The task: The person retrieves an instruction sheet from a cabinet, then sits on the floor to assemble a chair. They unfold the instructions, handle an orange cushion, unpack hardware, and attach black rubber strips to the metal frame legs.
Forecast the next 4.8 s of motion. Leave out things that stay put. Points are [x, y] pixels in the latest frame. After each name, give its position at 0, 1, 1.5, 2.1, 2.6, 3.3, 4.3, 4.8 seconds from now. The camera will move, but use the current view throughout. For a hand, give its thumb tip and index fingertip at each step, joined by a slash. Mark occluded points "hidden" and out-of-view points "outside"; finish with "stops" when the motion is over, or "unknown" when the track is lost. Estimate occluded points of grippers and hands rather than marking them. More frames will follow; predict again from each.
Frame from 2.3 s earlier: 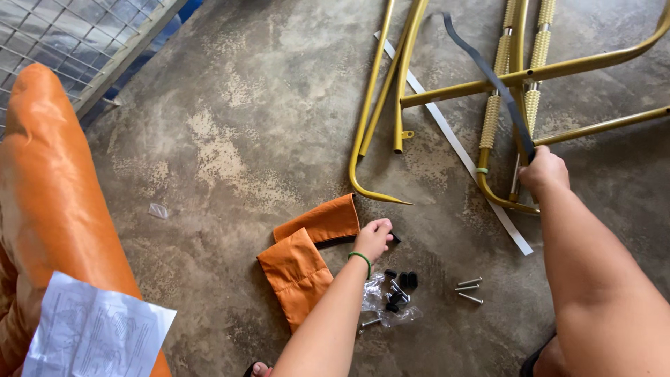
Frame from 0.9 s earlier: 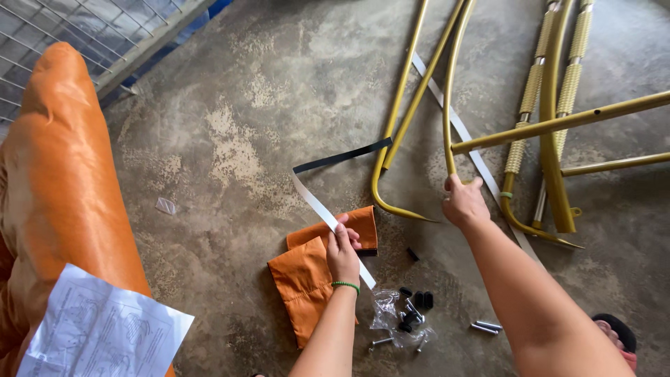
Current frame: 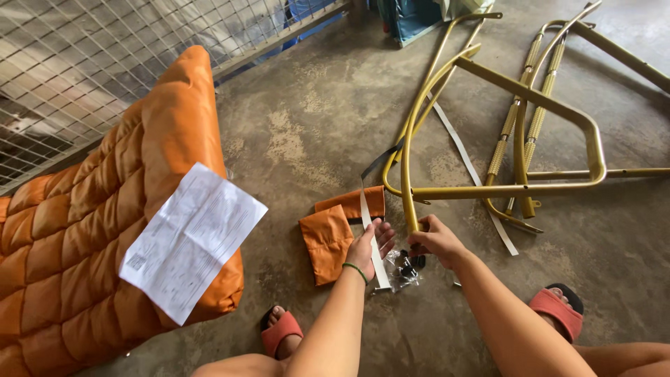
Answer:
gold metal chair side frame with curved rocker: [412, 120] [395, 154] [396, 164] [397, 168] [412, 157] [460, 109] [424, 152] [410, 206]
black rubber strip with white backing: [363, 194] [376, 178] [387, 195] [383, 199] [409, 193] [491, 109] [417, 167] [405, 216]
left hand: [368, 227]/[379, 222] [376, 219]/[372, 208] [397, 260]/[372, 229] [412, 280]/[385, 259] [416, 272]/[393, 242] [408, 274]/[381, 224] [318, 262]/[311, 235] [340, 271]/[321, 226]
right hand: [410, 236]/[415, 226] [382, 270]/[379, 264] [375, 223]/[393, 226] [383, 181]/[388, 169] [397, 163]/[418, 153] [477, 53]/[494, 58] [408, 143]/[406, 157] [418, 182]/[412, 195]

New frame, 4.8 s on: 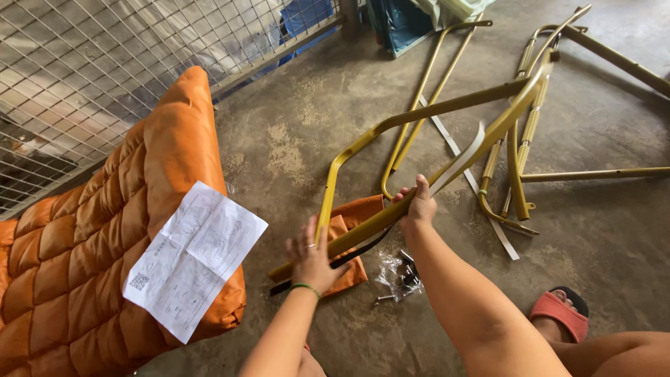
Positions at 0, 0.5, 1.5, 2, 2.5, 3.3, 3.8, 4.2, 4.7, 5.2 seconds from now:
gold metal chair side frame with curved rocker: [414, 199] [419, 213] [428, 222] [430, 219] [431, 225] [436, 217] [442, 213] [455, 214] [445, 218] [427, 246]
black rubber strip with white backing: [408, 209] [420, 231] [473, 202] [454, 209] [426, 223] [448, 222] [454, 216] [457, 222] [437, 226] [409, 250]
left hand: [347, 268]/[325, 224] [374, 241]/[370, 226] [398, 256]/[382, 240] [460, 227]/[446, 213] [380, 254]/[378, 242] [360, 259]/[342, 255] [356, 264]/[341, 261] [353, 261]/[340, 260] [341, 247]/[333, 247] [336, 251]/[328, 243]
right hand: [421, 176]/[414, 188] [411, 220]/[411, 229] [492, 190]/[489, 188] [483, 192]/[477, 189] [488, 186]/[479, 184] [528, 183]/[504, 175] [547, 157]/[527, 161] [559, 161]/[527, 168] [534, 180]/[507, 185] [507, 223]/[484, 223]

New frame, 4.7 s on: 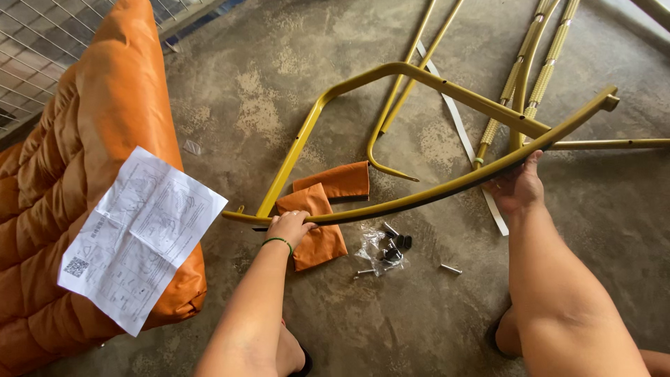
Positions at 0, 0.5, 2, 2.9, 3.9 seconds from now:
gold metal chair side frame with curved rocker: [434, 193] [413, 223] [382, 226] stops
black rubber strip with white backing: [424, 202] [393, 227] [361, 282] [274, 333] [230, 269]
left hand: [314, 224]/[306, 223] [311, 226]/[303, 217] [347, 223]/[351, 210] [247, 224]/[257, 217] [213, 182]/[228, 188]
right hand: [542, 151]/[509, 155] [504, 198]/[478, 197] [371, 238]/[362, 240] [274, 233]/[270, 215] [208, 197]/[210, 191]

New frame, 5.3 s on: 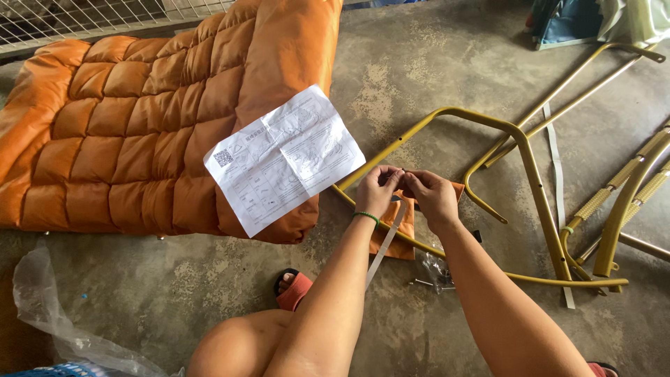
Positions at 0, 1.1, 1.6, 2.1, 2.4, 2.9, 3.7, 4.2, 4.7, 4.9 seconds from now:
black rubber strip with white backing: [389, 236] [384, 240] [381, 242] [382, 244] [380, 244] [378, 246] [383, 243] [398, 234] [482, 230] [490, 235]
white paper instruction sheet: [284, 159] [278, 153] [280, 145] [280, 141] [279, 143] [276, 140] [280, 152] stops
left hand: [402, 172]/[399, 175] [340, 166]/[342, 166] [341, 168]/[344, 167] [340, 167]/[344, 167] [339, 167]/[343, 167] [334, 166]/[338, 165] [363, 166]/[363, 168] [457, 202]/[451, 202] [486, 224]/[483, 220] [501, 232]/[497, 225]
right hand: [408, 175]/[402, 172] [412, 177]/[405, 180] [412, 181]/[405, 182] [413, 184]/[406, 184] [414, 185]/[407, 185] [414, 185]/[408, 186] [421, 190]/[416, 188] [462, 208]/[454, 201] [497, 230]/[488, 224] [512, 236]/[503, 232]

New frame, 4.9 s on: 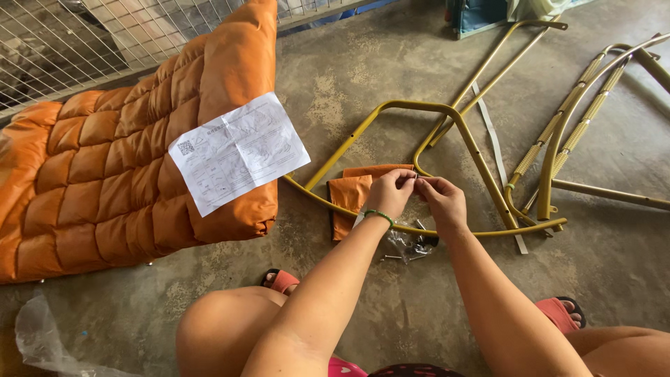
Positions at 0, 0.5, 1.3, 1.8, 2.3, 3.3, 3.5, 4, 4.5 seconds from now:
gold metal chair side frame with curved rocker: [414, 230] [414, 230] [414, 230] [414, 230] [400, 248] [455, 223] [466, 215] [477, 196] [488, 204]
black rubber strip with white backing: [406, 185] [433, 191] [428, 257] [433, 271] [436, 296] [448, 267] [437, 255] [437, 241] [456, 253]
left hand: [412, 180]/[411, 177] [433, 186]/[428, 184] [436, 200]/[437, 205] [440, 229]/[438, 233] [461, 260]/[448, 245] [462, 225]/[472, 207] [463, 221]/[483, 203] [526, 193]/[521, 195] [524, 219]/[505, 207]
right hand: [420, 182]/[417, 181] [446, 184]/[439, 184] [474, 213]/[467, 205] [475, 242]/[478, 237] [482, 263]/[485, 263] [497, 249]/[499, 246] [521, 234]/[521, 230] [523, 215]/[525, 213] [550, 208]/[547, 205]

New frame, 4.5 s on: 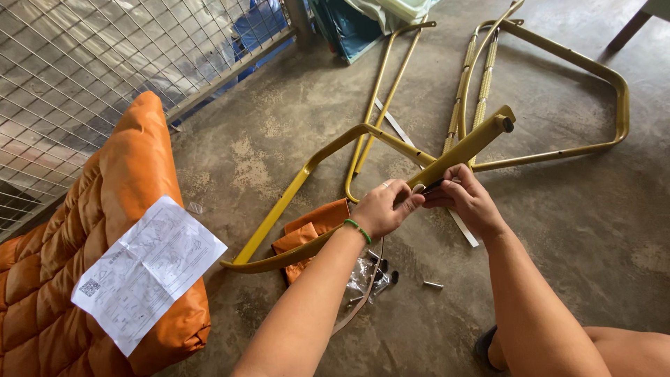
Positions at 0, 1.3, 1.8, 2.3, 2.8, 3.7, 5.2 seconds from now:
gold metal chair side frame with curved rocker: [403, 194] [425, 176] [420, 181] [398, 183] [330, 173] [319, 172] [304, 156]
black rubber strip with white backing: [379, 257] [394, 262] [387, 261] [379, 252] [349, 227] [348, 220] [343, 209]
left hand: [422, 201]/[408, 194] [431, 176]/[413, 183] [429, 183]/[411, 186] [409, 179]/[399, 181] [374, 137]/[366, 143] [371, 136]/[361, 141] [327, 137]/[306, 134]
right hand: [446, 180]/[444, 177] [450, 171]/[450, 171] [445, 173]/[447, 172] [433, 168]/[436, 167] [389, 125]/[396, 127] [386, 123]/[396, 125] [382, 108]/[371, 103]

